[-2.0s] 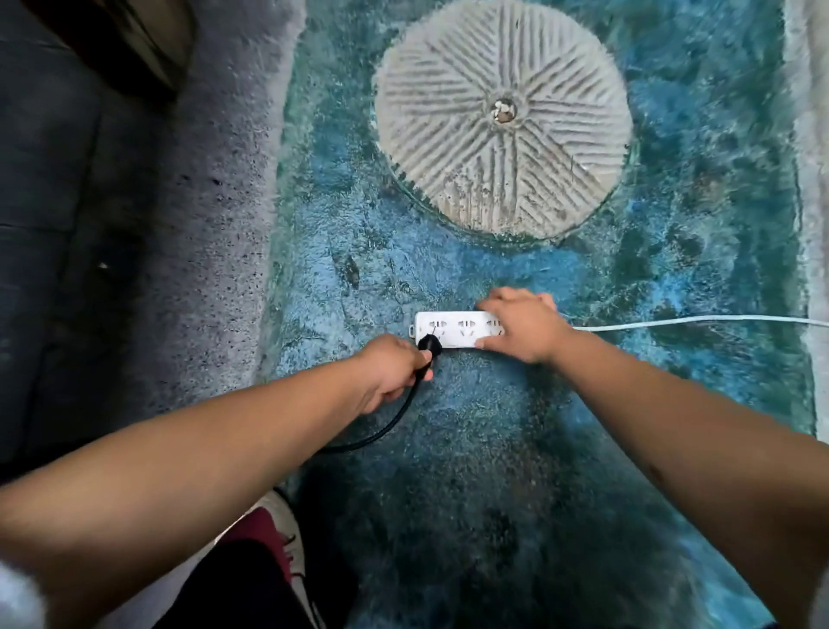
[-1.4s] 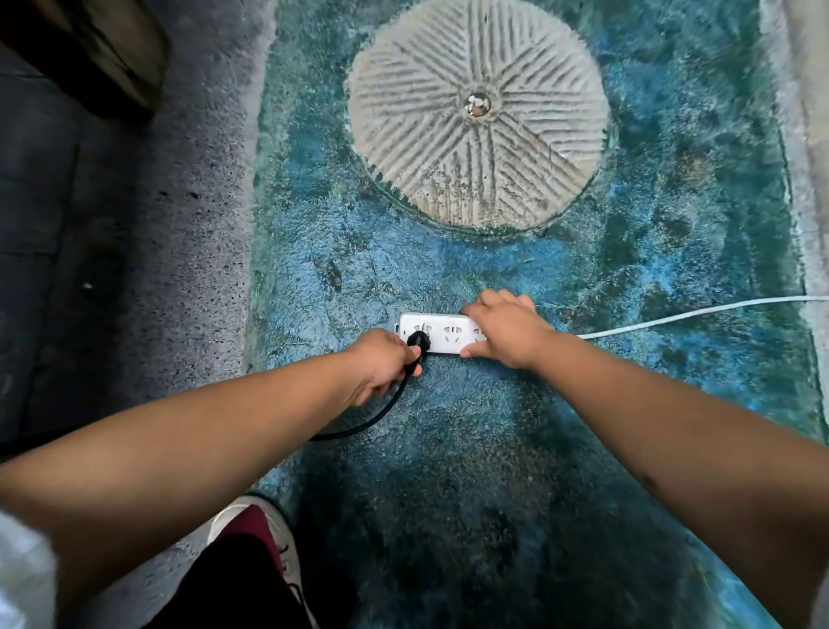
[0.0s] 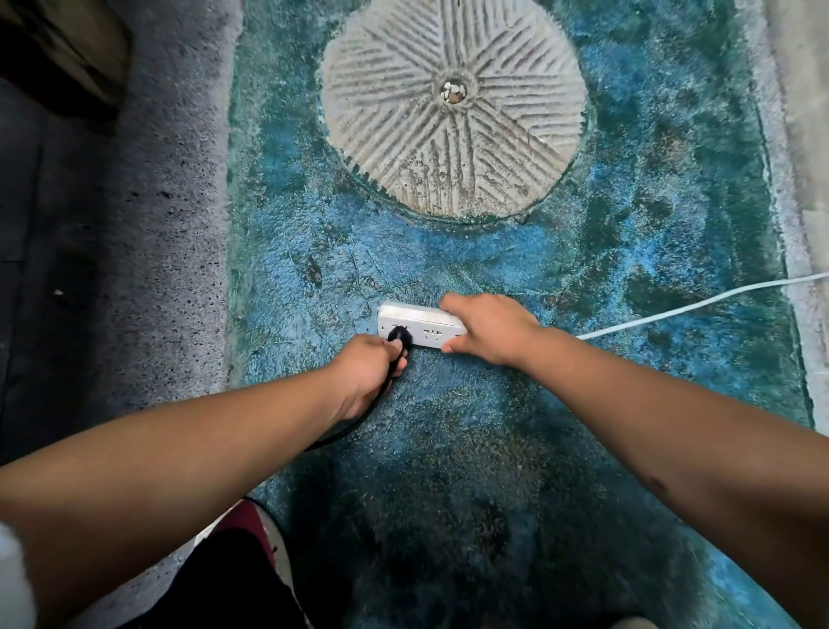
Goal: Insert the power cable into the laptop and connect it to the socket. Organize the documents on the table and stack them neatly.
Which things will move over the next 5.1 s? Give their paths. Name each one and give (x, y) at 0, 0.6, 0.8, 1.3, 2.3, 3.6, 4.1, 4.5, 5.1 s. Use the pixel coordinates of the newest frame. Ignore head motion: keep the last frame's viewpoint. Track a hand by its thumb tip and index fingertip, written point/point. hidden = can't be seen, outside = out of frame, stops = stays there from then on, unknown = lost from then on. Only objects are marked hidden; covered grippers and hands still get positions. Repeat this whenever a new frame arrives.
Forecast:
black power plug with cord: (399, 338) (387, 354) (388, 350) hidden hidden (410, 328) (410, 328) hidden hidden
white power strip: (438, 328) (430, 347) (430, 344) (473, 332) (473, 332) (473, 332) (473, 332) hidden hidden
left hand: (393, 348)/(403, 353) (388, 353)/(376, 368) (394, 349)/(371, 354) (443, 318)/(406, 245) unknown
right hand: (441, 350)/(449, 325) (431, 365)/(428, 340) (428, 354)/(426, 324) (456, 347)/(478, 271) unknown

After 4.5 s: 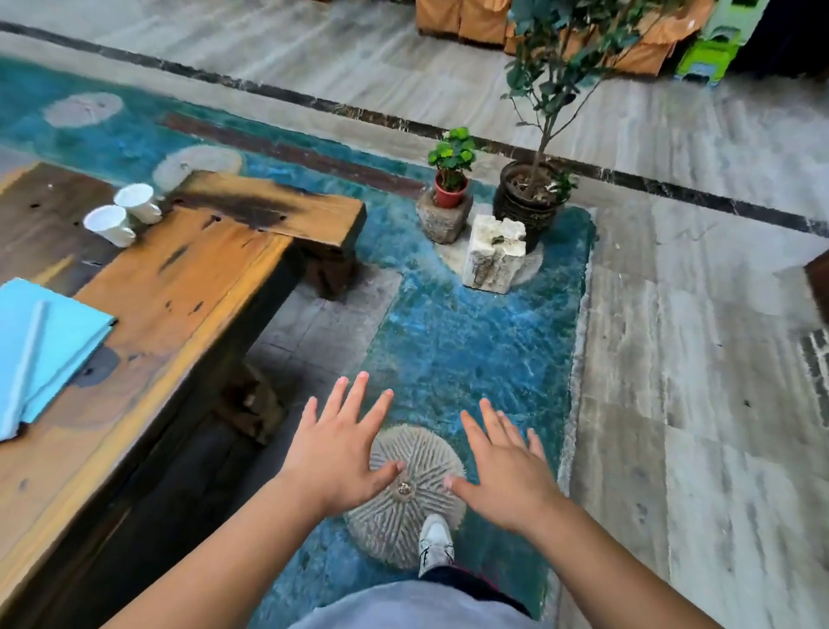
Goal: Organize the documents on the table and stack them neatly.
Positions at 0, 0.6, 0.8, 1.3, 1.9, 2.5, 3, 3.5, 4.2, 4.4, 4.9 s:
light blue booklet: (16, 348) (16, 348) (16, 348) (16, 348) (16, 348) (16, 348) outside outside outside outside outside
green booklet: (62, 344) (62, 344) (62, 344) (62, 344) (62, 344) (62, 344) (62, 344) (62, 344) (62, 344) (62, 344) (36, 335)
left hand: (403, 459)/(387, 384) (261, 424)/(201, 390) (197, 426)/(130, 405) (83, 403)/(17, 384) (50, 362)/outside (30, 371)/outside (38, 372)/outside outside outside outside outside
right hand: (443, 472)/(465, 404) (306, 403)/(280, 348) (246, 399)/(211, 350) (146, 379)/(122, 339) (115, 345)/(84, 324) (63, 341)/(48, 320) (83, 345)/(58, 338) (89, 340)/(60, 340) (24, 323)/(0, 321) (44, 340)/(19, 342) (89, 324)/(104, 311)

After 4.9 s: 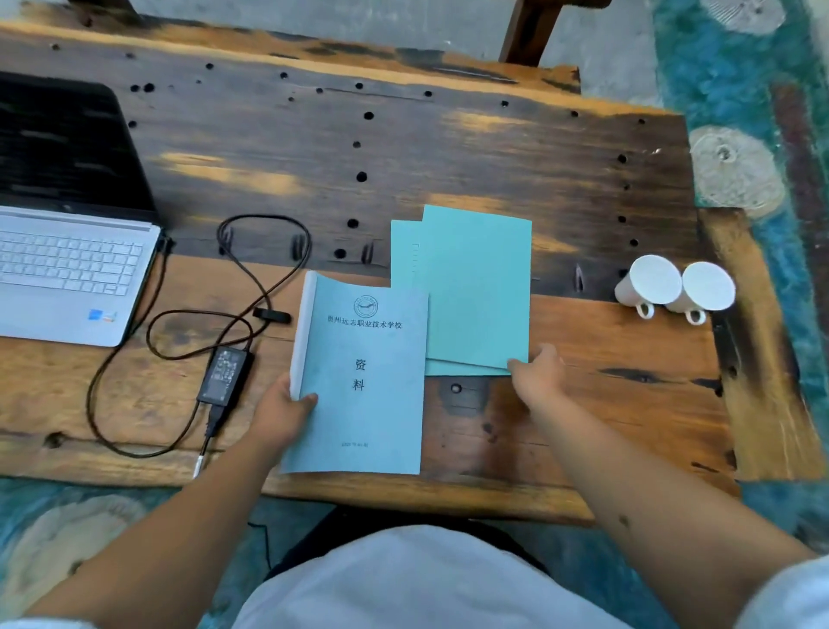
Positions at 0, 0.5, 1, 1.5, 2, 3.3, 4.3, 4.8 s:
light blue booklet: (359, 376) (333, 377) (303, 392) (303, 392) (303, 392) hidden hidden hidden
green booklet: (477, 288) (473, 286) (489, 297) (414, 348) (361, 376) (339, 382) stops
green booklet: (408, 266) (408, 266) (408, 266) (408, 266) (408, 266) (453, 300) (507, 299) (399, 352)
left hand: (313, 394)/(311, 379) (324, 429)/(322, 375) (441, 328)/(437, 318) (381, 366)/(397, 325) (314, 390)/(317, 369) (358, 421)/(367, 356) (401, 324)/(380, 296) (496, 320)/(474, 304)
right hand: (509, 360)/(529, 354) (509, 347)/(514, 347) (515, 373)/(525, 369) (468, 389)/(498, 363) (406, 419)/(394, 396) (486, 356)/(508, 357) (581, 363)/(571, 340) (499, 371)/(485, 349)

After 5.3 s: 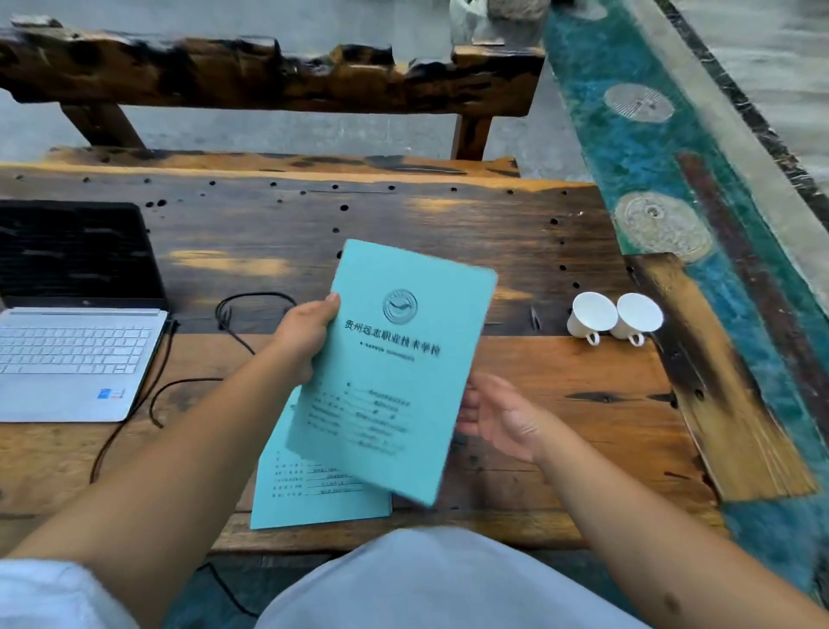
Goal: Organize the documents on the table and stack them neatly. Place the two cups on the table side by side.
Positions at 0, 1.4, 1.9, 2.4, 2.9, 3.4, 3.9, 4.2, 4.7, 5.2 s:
light blue booklet: hidden hidden (330, 297) (315, 345) hidden hidden hidden hidden hidden hidden
green booklet: (308, 482) hidden (328, 308) (313, 355) hidden hidden hidden hidden hidden hidden
green booklet: (392, 370) (302, 421) (317, 376) (321, 380) (332, 336) (340, 348) (337, 348) (338, 356) stops
left hand: (339, 295)/(354, 314) (292, 424)/(281, 416) (288, 406)/(289, 368) (275, 403)/(276, 370) (298, 364)/(295, 343) (306, 359)/(301, 350) (302, 358)/(292, 339) (315, 401)/(302, 355) (321, 476)/(309, 404) (442, 507)/(440, 424)
right hand: (456, 377)/(437, 380) (359, 444)/(370, 429) (380, 407)/(378, 388) (372, 406)/(375, 383) (381, 370)/(382, 354) (376, 363)/(379, 359) (375, 363)/(397, 354) (365, 408)/(393, 366) (354, 481)/(398, 409) (464, 540)/(514, 471)

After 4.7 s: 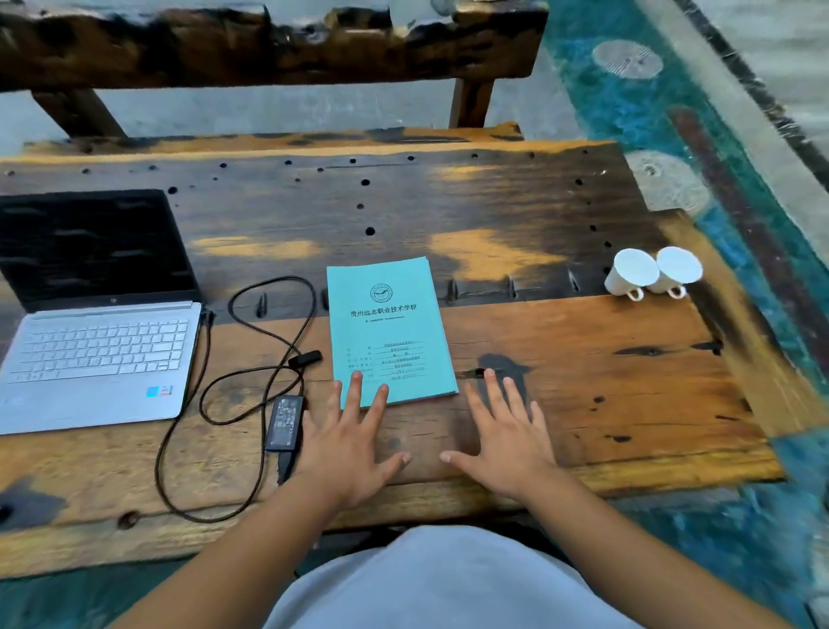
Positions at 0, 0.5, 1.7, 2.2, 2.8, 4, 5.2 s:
left hand: (410, 449)/(382, 381) (540, 465)/(521, 387) outside outside outside (787, 447)/(726, 379) (671, 284)/(633, 244)
right hand: (440, 450)/(469, 377) (562, 495)/(595, 426) outside outside outside outside/(808, 392) (684, 283)/(675, 239)

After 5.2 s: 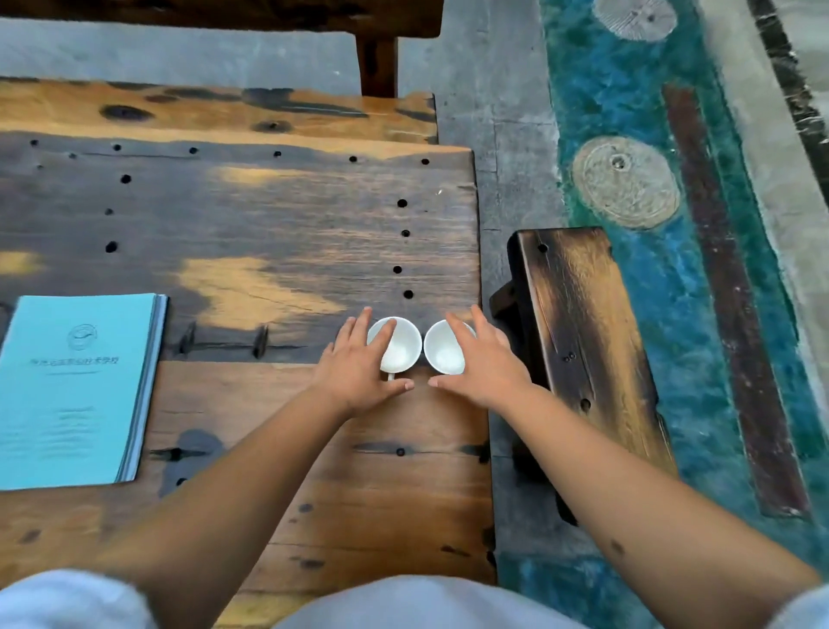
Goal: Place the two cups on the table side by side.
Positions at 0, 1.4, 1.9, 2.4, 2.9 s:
white cup: (394, 345) (381, 437) (391, 552) (391, 574) (395, 575)
white cup: (449, 346) (451, 435) (454, 562) (449, 576) (447, 577)
left hand: (411, 381)/(389, 316) (404, 466)/(376, 403) (411, 596)/(389, 510) (412, 618)/(387, 533) (418, 619)/(388, 523)
right hand: (429, 381)/(449, 314) (429, 464)/(445, 407) (434, 605)/(448, 533) (425, 621)/(442, 541) (418, 628)/(440, 542)

